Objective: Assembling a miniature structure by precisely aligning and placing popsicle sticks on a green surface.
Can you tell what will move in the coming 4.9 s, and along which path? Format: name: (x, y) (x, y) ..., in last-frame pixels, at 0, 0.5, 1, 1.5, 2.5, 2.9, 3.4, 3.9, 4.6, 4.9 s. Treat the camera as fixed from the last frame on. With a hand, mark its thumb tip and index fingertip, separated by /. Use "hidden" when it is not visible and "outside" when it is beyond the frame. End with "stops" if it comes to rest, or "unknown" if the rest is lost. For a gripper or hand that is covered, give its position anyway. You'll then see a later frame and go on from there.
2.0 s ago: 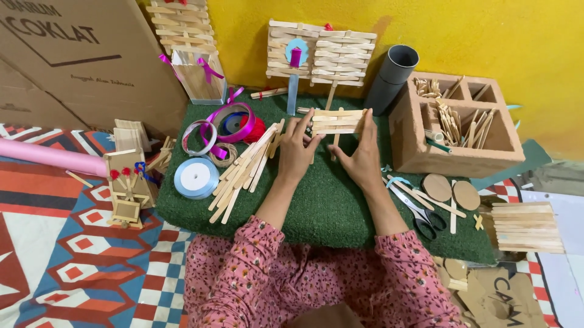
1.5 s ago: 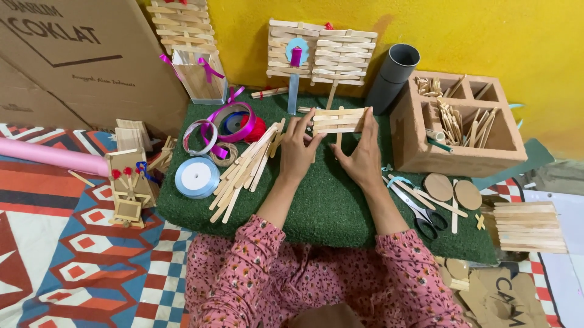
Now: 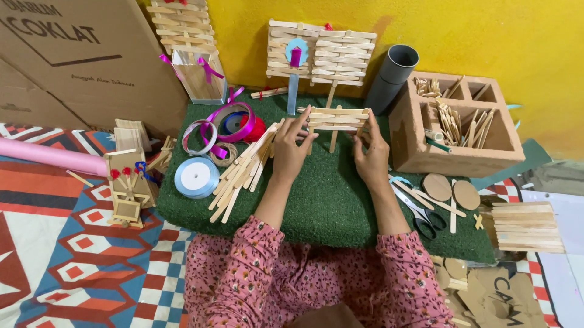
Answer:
woven popsicle stick panel: (338, 120) (336, 119) (336, 117) (336, 116) (317, 124) (332, 118) (337, 119) stops
wooden popsicle stick: hidden hidden hidden hidden hidden (273, 124) (333, 128) (342, 135) (335, 137) (336, 139)
left hand: (315, 132)/(308, 105) (314, 131)/(306, 105) (313, 135)/(306, 126) (305, 127)/(305, 122) (265, 147)/(261, 145) (270, 137)/(265, 137) (323, 129)/(318, 133) (328, 140)/(329, 141) (322, 140)/(323, 145) (323, 140)/(324, 144)
right hand: (358, 139)/(370, 108) (357, 139)/(370, 108) (358, 137)/(366, 110) (357, 134)/(354, 127) (342, 142)/(338, 134) (356, 138)/(352, 131) (366, 135)/(360, 128) stops

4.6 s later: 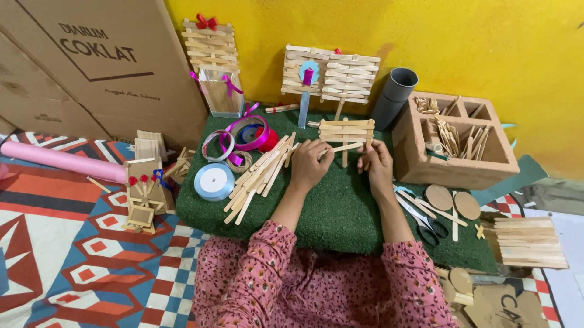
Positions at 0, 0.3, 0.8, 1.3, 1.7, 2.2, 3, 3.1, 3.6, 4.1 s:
left hand: (330, 150)/(331, 154) (331, 150)/(331, 154) (333, 148)/(324, 147) (327, 143)/(312, 131) (324, 145)/(322, 136) (316, 145)/(318, 134) (325, 147)/(321, 136) (326, 149)/(321, 137) (329, 149)/(325, 144) (324, 143)/(317, 138)

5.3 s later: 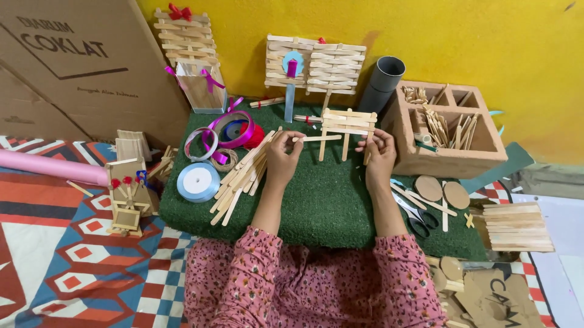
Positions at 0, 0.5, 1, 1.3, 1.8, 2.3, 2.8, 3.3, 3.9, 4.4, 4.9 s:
woven popsicle stick panel: (348, 124) (341, 128) (339, 130) (339, 131) (339, 131) (338, 131) (336, 131) (334, 130) stops
wooden popsicle stick: (317, 138) (328, 140) (328, 142) (329, 143) (328, 142) (331, 144) (333, 142) (333, 142) (333, 139) stops
left hand: (301, 141)/(304, 137) (311, 144)/(311, 140) (309, 144)/(312, 140) (309, 146)/(311, 140) (308, 145)/(306, 139) (311, 145)/(308, 141) (310, 145)/(306, 138) (311, 143)/(306, 136) (311, 147)/(307, 131) (309, 146)/(304, 125) (307, 146)/(306, 126)
right hand: (370, 139)/(376, 130) (363, 142)/(368, 132) (362, 142)/(368, 132) (362, 144)/(368, 134) (361, 143)/(367, 135) (362, 142)/(367, 136) (359, 141)/(363, 137) stops

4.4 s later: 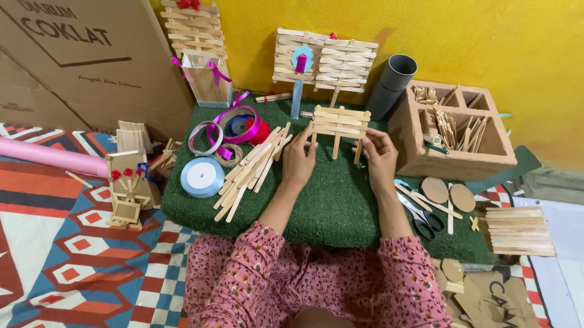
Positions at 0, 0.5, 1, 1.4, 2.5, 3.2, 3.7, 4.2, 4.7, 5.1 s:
woven popsicle stick panel: (339, 123) (340, 123) (341, 123) (340, 123) (331, 132) (330, 143) (325, 144) (327, 145) stops
wooden popsicle stick: (338, 133) (338, 133) (338, 133) (337, 133) (328, 141) (328, 151) (322, 152) (325, 152) (326, 152) hidden
wooden popsicle stick: hidden hidden hidden hidden hidden hidden hidden (269, 137) (264, 139) (322, 149)
left hand: (315, 142)/(311, 120) (313, 142)/(312, 122) (313, 143)/(311, 122) (312, 143)/(310, 123) (304, 138)/(307, 119) (294, 130)/(293, 117) (267, 135)/(266, 129) (271, 155)/(268, 154) (274, 143)/(264, 145) (329, 142)/(316, 144)
right hand: (365, 138)/(368, 130) (366, 139)/(370, 131) (365, 138)/(369, 130) (364, 139)/(369, 131) (355, 150)/(363, 125) (355, 153)/(361, 136) (344, 152)/(354, 131) (344, 153)/(352, 134) (348, 149)/(354, 133) (342, 150)/(341, 139)

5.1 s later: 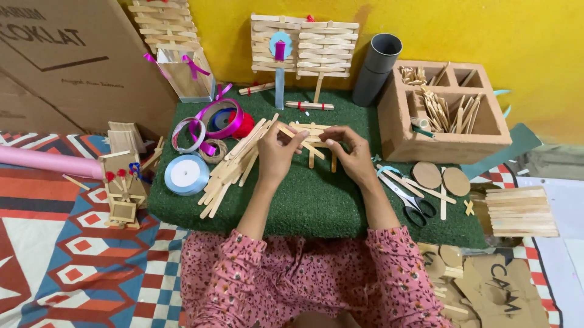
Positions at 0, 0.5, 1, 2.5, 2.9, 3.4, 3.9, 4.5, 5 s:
wooden popsicle stick: (302, 141) (302, 144) (306, 149) (303, 148) (303, 149) (303, 148) (312, 151) stops
left hand: (308, 134)/(296, 136) (287, 132)/(285, 132) (287, 146)/(281, 144) (285, 154)/(278, 144) (284, 153)/(276, 144) (284, 153)/(280, 147) (317, 155)/(319, 153) stops
right hand: (325, 141)/(323, 130) (319, 152)/(316, 146) (317, 155)/(316, 150) (323, 157)/(313, 153) (323, 157)/(315, 155) (316, 157)/(310, 147) (326, 164)/(333, 142) (331, 162)/(334, 144) (332, 161)/(335, 146)

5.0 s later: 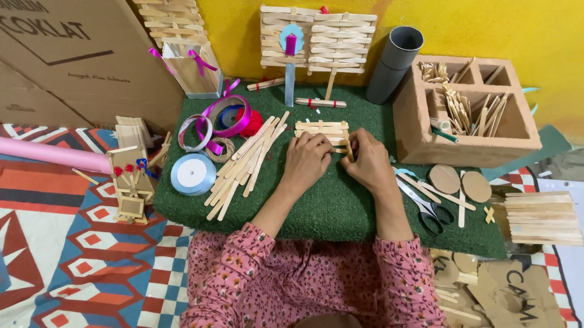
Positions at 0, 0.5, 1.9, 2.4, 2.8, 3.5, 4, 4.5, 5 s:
woven popsicle stick panel: (322, 135) (322, 135) (326, 127) (328, 127) (327, 127) (327, 129) (320, 134) (293, 122) (304, 125)
wooden popsicle stick: (326, 149) (325, 148) (324, 141) (326, 141) (325, 142) (325, 141) (320, 147) (298, 133) (306, 138)
wooden popsicle stick: hidden hidden (326, 112) (329, 112) (328, 113) (331, 74) (331, 74) (309, 101) (333, 83)
left hand: (328, 153)/(331, 153) (328, 152)/(331, 151) (306, 147)/(300, 115) (303, 144)/(296, 113) (304, 146)/(295, 114) (305, 145)/(295, 115) (303, 136)/(291, 117) (277, 129)/(264, 114) (287, 129)/(275, 114)
right hand: (346, 160)/(350, 144) (349, 159)/(352, 145) (346, 145)/(363, 121) (346, 148)/(361, 115) (346, 148)/(363, 111) (346, 146)/(360, 114) (344, 147)/(352, 123) (329, 119)/(326, 112) (354, 96)/(350, 94)

